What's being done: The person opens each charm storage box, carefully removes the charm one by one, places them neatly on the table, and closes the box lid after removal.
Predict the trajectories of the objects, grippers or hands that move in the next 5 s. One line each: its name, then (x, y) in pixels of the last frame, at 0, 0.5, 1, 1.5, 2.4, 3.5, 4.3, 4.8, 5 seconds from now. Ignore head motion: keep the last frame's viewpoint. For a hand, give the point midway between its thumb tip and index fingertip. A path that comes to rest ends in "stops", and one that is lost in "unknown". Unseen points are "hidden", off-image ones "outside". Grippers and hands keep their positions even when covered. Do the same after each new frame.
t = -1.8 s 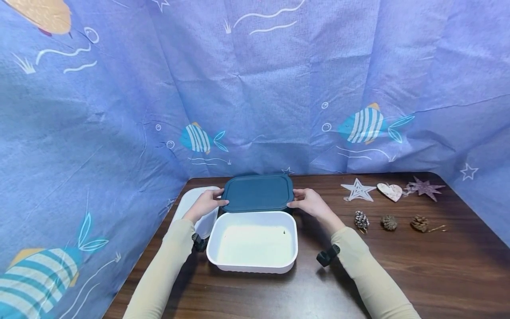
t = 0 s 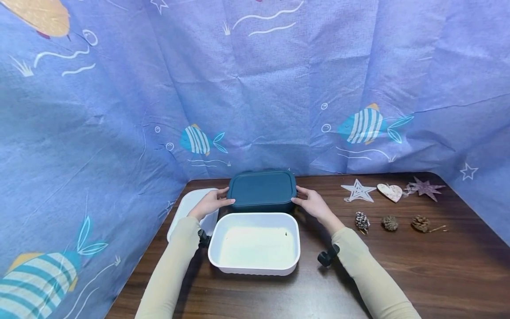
dark teal lid: (262, 188) (260, 186) (260, 187) (260, 187) (269, 182) stops
dark teal storage box: (262, 208) (262, 208) (260, 207) (260, 207) (268, 202) stops
right hand: (295, 192) (290, 182) unknown

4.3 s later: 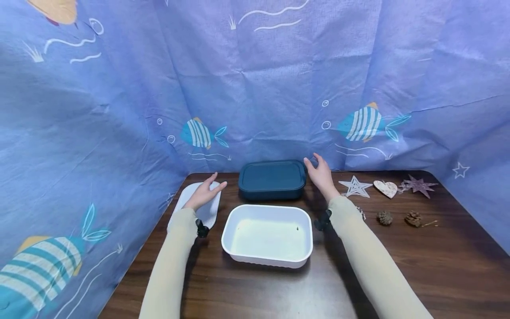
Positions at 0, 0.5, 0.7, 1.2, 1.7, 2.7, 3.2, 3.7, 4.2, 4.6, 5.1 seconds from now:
white lid: (198, 209) (198, 209) (198, 209) (198, 209) (198, 209) (202, 207) (204, 206) (200, 207) (200, 205) (198, 198) (196, 176)
left hand: (220, 178) (179, 187) (166, 191) (164, 205) (171, 212) (173, 216) (173, 216) (169, 216) (166, 218) (162, 212) (152, 187)
right hand: (311, 156) (277, 155) (256, 163) (216, 194) (196, 220) (206, 230) (204, 235) (203, 237) (201, 234) (198, 227) (200, 207)

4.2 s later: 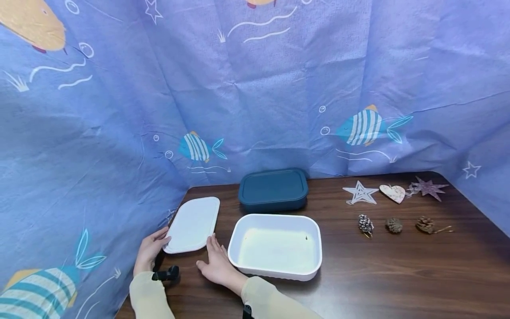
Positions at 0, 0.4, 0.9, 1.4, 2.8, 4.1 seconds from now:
white lid: (193, 224) (188, 217) (181, 195) (188, 174) (236, 172) (227, 185)
left hand: (166, 234) (162, 229) (148, 205) (152, 187) (197, 184) (179, 175)
right hand: (201, 251) (197, 244) (197, 223) (213, 203) (261, 200) (265, 215)

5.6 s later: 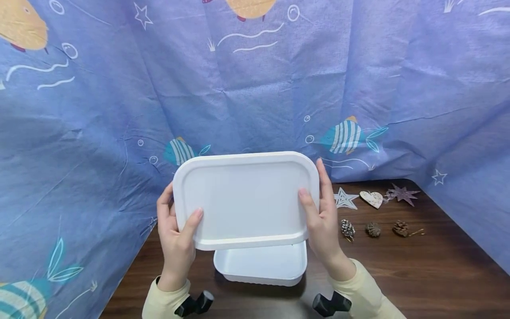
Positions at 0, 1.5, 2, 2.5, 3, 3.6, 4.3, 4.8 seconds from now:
white lid: (246, 200) (258, 242) (261, 247) (261, 245) (260, 241) (259, 235) stops
white storage box: (260, 263) (260, 263) (260, 263) (258, 274) (261, 270) stops
left hand: (187, 197) (224, 218) (229, 225) (229, 226) (227, 227) (224, 227) (224, 226) (226, 220)
right hand: (312, 176) (297, 231) (298, 236) (298, 233) (295, 229) (293, 222) stops

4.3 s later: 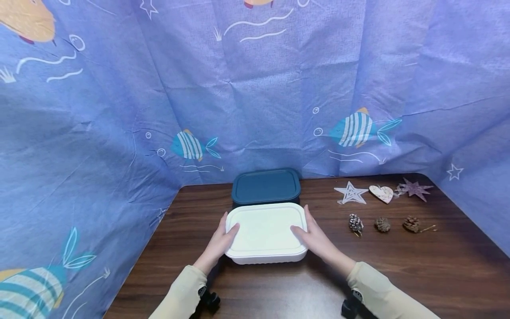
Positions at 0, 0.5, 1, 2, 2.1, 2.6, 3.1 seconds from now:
left hand: (231, 220) (233, 214) (251, 217) unknown
right hand: (301, 216) (300, 214) (281, 214) (281, 222) stops

